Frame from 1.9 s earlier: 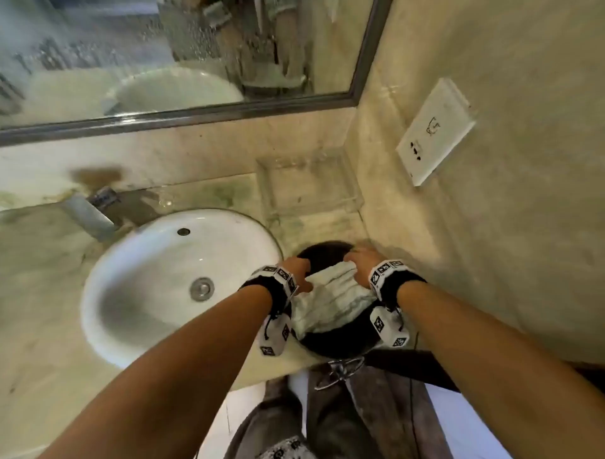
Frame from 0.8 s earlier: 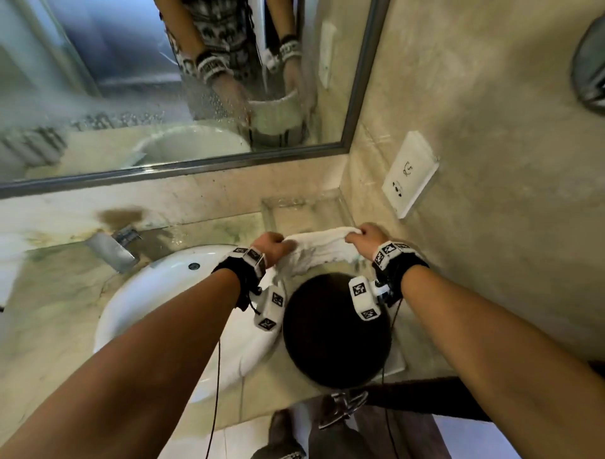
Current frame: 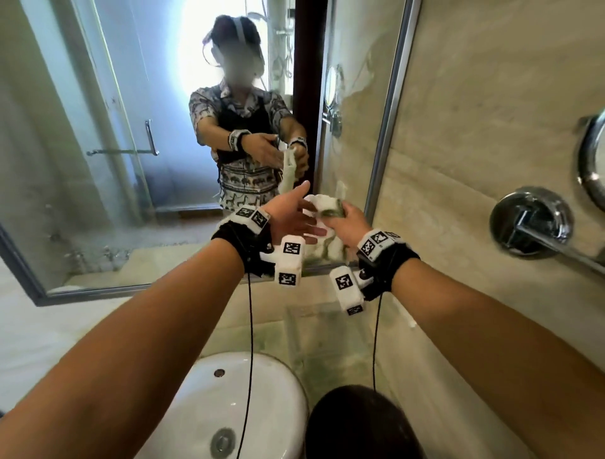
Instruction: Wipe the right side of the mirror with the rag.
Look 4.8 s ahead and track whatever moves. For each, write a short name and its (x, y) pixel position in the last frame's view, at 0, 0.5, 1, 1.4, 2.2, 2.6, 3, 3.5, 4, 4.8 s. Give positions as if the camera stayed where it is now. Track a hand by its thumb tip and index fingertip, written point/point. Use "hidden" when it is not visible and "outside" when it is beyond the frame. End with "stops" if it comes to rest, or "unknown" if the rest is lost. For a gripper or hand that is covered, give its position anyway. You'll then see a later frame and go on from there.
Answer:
white and green rag: (327, 225) (329, 181) (347, 87) outside outside outside (328, 74) outside outside outside
left hand: (308, 183)/(323, 215) (329, 156)/(326, 163) (335, 65)/(327, 54) outside (281, 11)/outside (281, 4)/outside (277, 35)/outside outside (291, 1)/outside (300, 71)/outside
right hand: (316, 219)/(319, 207) (320, 162)/(321, 162) (342, 81)/(347, 69) outside outside (339, 9)/outside (349, 87)/(326, 68) outside outside outside

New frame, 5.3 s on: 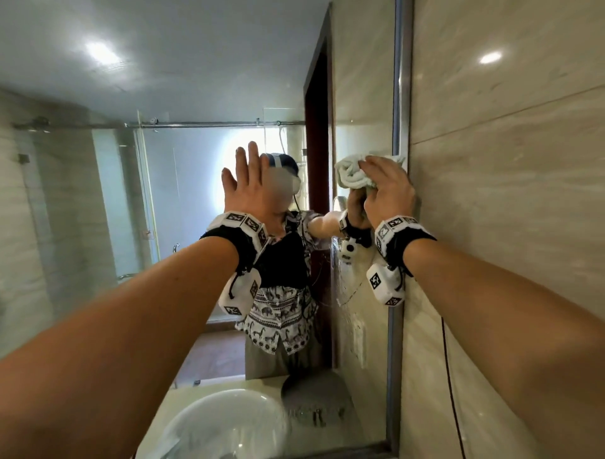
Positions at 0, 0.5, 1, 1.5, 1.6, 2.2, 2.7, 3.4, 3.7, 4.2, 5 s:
white and green rag: (355, 171) (359, 257) (352, 161) (321, 231) (327, 258) (362, 216) (357, 230) (360, 312) (356, 271) (329, 269) (341, 347)
left hand: (287, 231)/(260, 155) (279, 247)/(266, 196) (290, 282)/(264, 212) (290, 284)/(265, 213) (291, 284)/(265, 213) (303, 300)/(274, 235) (305, 305)/(275, 239) (294, 307)/(274, 255) (289, 329)/(271, 276) (299, 337)/(272, 279) (291, 346)/(283, 297)
right hand: (374, 190)/(362, 164) (378, 273)/(362, 253) (361, 165)/(357, 151) (336, 246)/(328, 224) (343, 274)/(327, 250) (374, 227)/(367, 202) (376, 247)/(364, 220) (378, 330)/(365, 305) (374, 282)/(368, 258) (344, 285)/(333, 260) (357, 364)/(340, 340)

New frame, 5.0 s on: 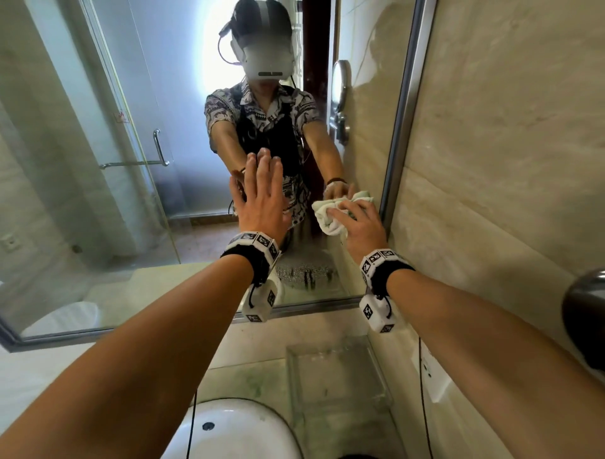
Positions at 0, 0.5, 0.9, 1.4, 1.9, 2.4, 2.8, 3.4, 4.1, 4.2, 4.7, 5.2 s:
white and green rag: (333, 216) (358, 147) (354, 236) (353, 237) (341, 204) (332, 258) (337, 287) (352, 270) (306, 280) (307, 281) (336, 221) (303, 256)
left hand: (284, 213)/(275, 162) (299, 229)/(281, 175) (305, 230)/(281, 176) (295, 224)/(281, 181) (304, 244)/(276, 192) (303, 245)/(276, 192) (297, 242)/(275, 195) (300, 248)/(275, 201) (272, 246)/(270, 205) (258, 247)/(254, 206) (253, 246)/(219, 205) (255, 246)/(221, 207)
right hand: (347, 230)/(332, 209) (376, 161)/(364, 133) (363, 253)/(354, 228) (365, 254)/(357, 231) (355, 221)/(345, 194) (347, 271)/(333, 251) (350, 305)/(340, 282) (353, 290)/(362, 271) (301, 290)/(316, 280) (311, 287)/(317, 277) (342, 241)/(347, 209) (312, 279)/(309, 245)

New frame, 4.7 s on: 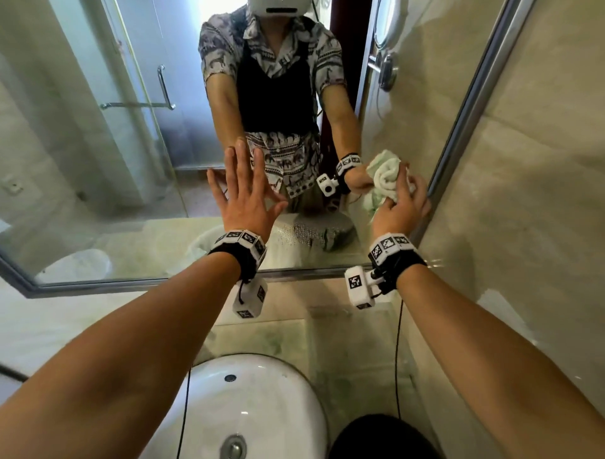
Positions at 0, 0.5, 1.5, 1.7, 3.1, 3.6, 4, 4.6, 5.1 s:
white and green rag: (386, 180) (341, 217) (338, 181) (320, 192) (292, 250) (271, 241) (311, 200) (263, 223) (244, 242)
left hand: (289, 203)/(254, 152) (290, 203)/(255, 154) (264, 202)/(223, 156) (263, 201)/(220, 155) (231, 210)/(194, 164) (197, 215)/(181, 167) (196, 204)/(136, 162) (200, 204)/(141, 165) (200, 204)/(142, 166)
right hand: (390, 203)/(401, 166) (349, 243)/(350, 205) (346, 200)/(349, 170) (331, 212)/(329, 178) (294, 261)/(303, 254) (271, 241)/(280, 233) (308, 210)/(324, 193) (271, 241)/(271, 213) (261, 257)/(242, 233)

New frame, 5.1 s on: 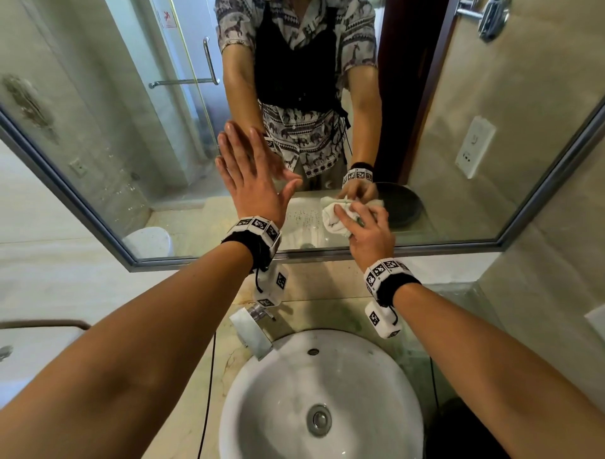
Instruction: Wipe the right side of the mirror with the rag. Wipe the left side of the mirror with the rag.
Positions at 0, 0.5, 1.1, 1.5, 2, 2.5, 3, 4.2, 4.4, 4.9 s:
white and green rag: (339, 217) (328, 247) (357, 232) (305, 235) (372, 166) (286, 214) (273, 238) outside outside hidden
left hand: (305, 177)/(247, 137) (305, 178)/(249, 139) (267, 193)/(230, 141) (266, 194)/(232, 142) (247, 192)/(194, 149) (248, 186)/(196, 153) (228, 203)/(198, 150) outside unknown
right hand: (356, 233)/(339, 208) (347, 261)/(324, 242) (358, 241)/(367, 232) (303, 239)/(309, 233) (371, 179)/(390, 159) (303, 226)/(286, 203) (293, 240)/(271, 228) outside unknown

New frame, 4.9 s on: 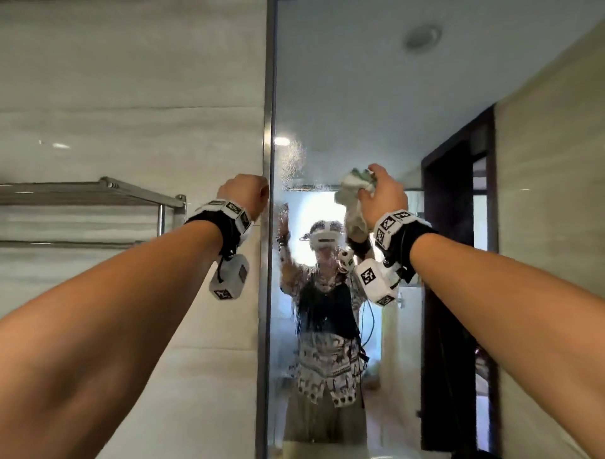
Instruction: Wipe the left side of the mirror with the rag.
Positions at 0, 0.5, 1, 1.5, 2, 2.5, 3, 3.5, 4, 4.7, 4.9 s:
white and green rag: (356, 189) (340, 155) (321, 234) (334, 160) (302, 198) (320, 144) (277, 125) (276, 186) (303, 212) (345, 218) (321, 247)
left hand: (264, 196)/(264, 191) (271, 246)/(269, 177) (273, 247)/(267, 184) (271, 246)/(267, 178) (271, 246)/(268, 179) (267, 235)/(264, 168) (267, 235)/(263, 168) (267, 234)/(260, 173) (268, 274)/(262, 211) (269, 285)/(266, 218) (269, 285)/(263, 225)
right hand: (365, 188)/(367, 170) (352, 165)/(343, 145) (335, 243)/(321, 227) (347, 166)/(341, 150) (317, 200)/(303, 184) (328, 148)/(328, 131) (282, 130)/(277, 113) (290, 192)/(275, 176) (316, 220)/(305, 203) (352, 232)/(351, 210) (331, 262)/(326, 241)

